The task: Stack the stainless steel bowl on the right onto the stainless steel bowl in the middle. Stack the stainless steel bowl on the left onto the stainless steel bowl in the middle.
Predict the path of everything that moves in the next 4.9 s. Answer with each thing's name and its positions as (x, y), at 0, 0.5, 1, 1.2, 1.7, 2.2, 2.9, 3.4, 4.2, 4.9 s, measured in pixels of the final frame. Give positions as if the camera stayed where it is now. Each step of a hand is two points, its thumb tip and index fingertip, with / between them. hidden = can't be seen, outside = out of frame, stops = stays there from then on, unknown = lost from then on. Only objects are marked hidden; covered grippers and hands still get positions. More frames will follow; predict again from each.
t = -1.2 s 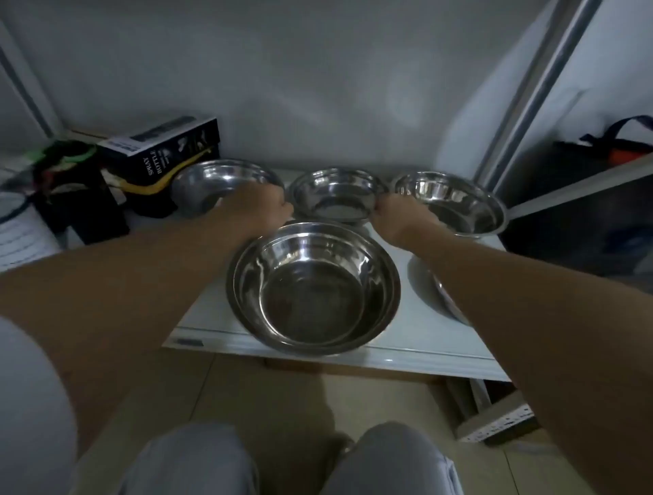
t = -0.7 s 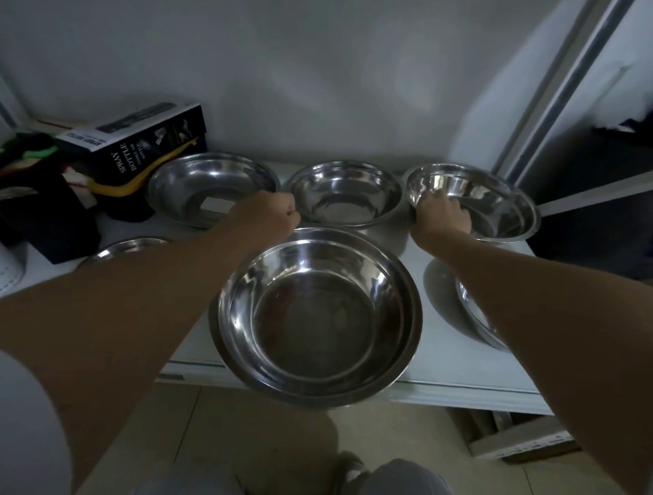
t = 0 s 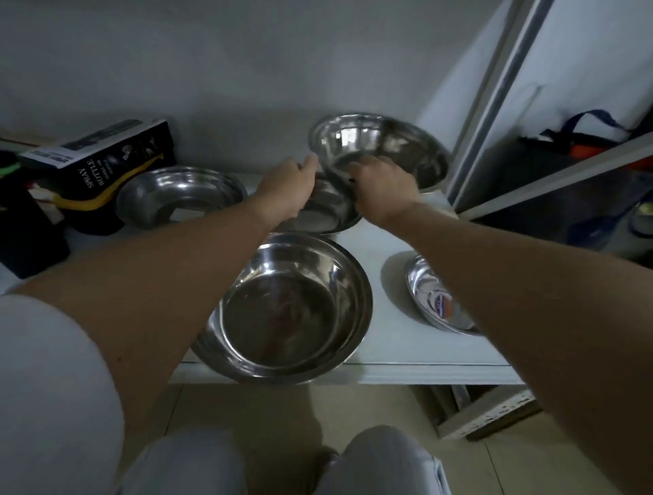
large stainless steel bowl: (380, 155) (293, 206) (278, 284) (277, 294) (278, 305) stops
medium stainless steel bowl: (324, 206) (324, 206) (324, 206) (324, 206) (324, 206) (303, 204) (286, 155) (271, 188) (268, 195) (280, 204)
steel bowl with white sticker: (181, 200) (181, 200) (181, 200) (181, 200) (181, 200) (181, 202) (269, 204) (268, 209) (265, 200) (275, 219)
left hand: (315, 153)/(312, 182) (204, 184)/(207, 182) (209, 243)/(213, 237) (216, 249)/(209, 248) (218, 225)/(208, 232) (164, 227)/(129, 209) (230, 206)/(217, 208) (227, 204)/(222, 203) (219, 200)/(214, 200) (216, 190)/(209, 192)
right hand: (360, 191)/(349, 172) (335, 175)/(354, 142) (350, 241)/(351, 237) (346, 256)/(348, 246) (350, 232)/(351, 242) (344, 229)/(342, 227) (328, 184)/(333, 180) (318, 201)/(318, 205) (317, 200)/(319, 199) (333, 199)/(338, 206)

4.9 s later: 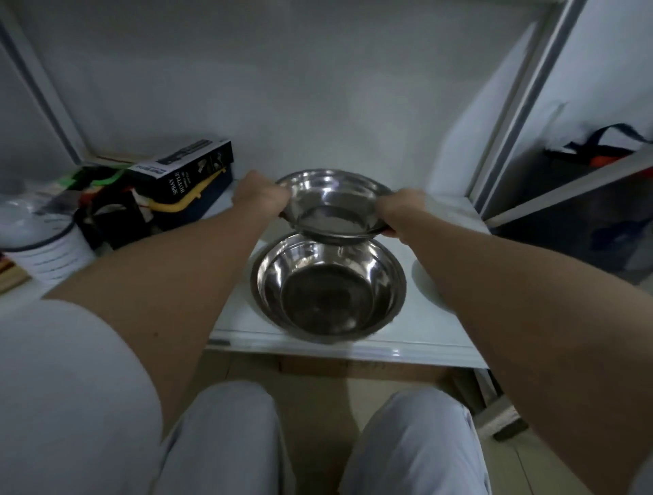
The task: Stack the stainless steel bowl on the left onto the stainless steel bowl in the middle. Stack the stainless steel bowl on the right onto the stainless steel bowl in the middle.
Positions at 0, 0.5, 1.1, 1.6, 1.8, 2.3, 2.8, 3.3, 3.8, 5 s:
medium stainless steel bowl: (334, 205) (328, 284) stops
steel bowl with white sticker: (334, 215) (328, 297) hidden hidden hidden hidden hidden hidden hidden hidden
small steel bowl with red label: (481, 270) (481, 270) (481, 270) (473, 284) (471, 269) (320, 251) (287, 273) (314, 251) stops
smallest stainless steel bowl: (177, 264) (177, 264) (177, 264) (177, 264) (177, 264) (177, 264) (177, 264) (204, 268) (212, 234) (327, 274)
left hand: (282, 195)/(275, 197) (267, 280)/(261, 282) (341, 251)/(330, 240) (448, 268)/(441, 261) (445, 256)/(441, 249) (276, 239)/(277, 240) (245, 260)/(247, 266) (157, 254)/(156, 256) (161, 228)/(161, 227) (295, 265)/(295, 268)
right hand: (375, 202)/(378, 209) (374, 277)/(391, 275) (431, 262)/(446, 254) (513, 286)/(523, 282) (519, 271)/(526, 268) (346, 245)/(357, 242) (314, 249)/(323, 248) (199, 247)/(208, 245) (211, 217)/(219, 220) (347, 265)/(349, 270)

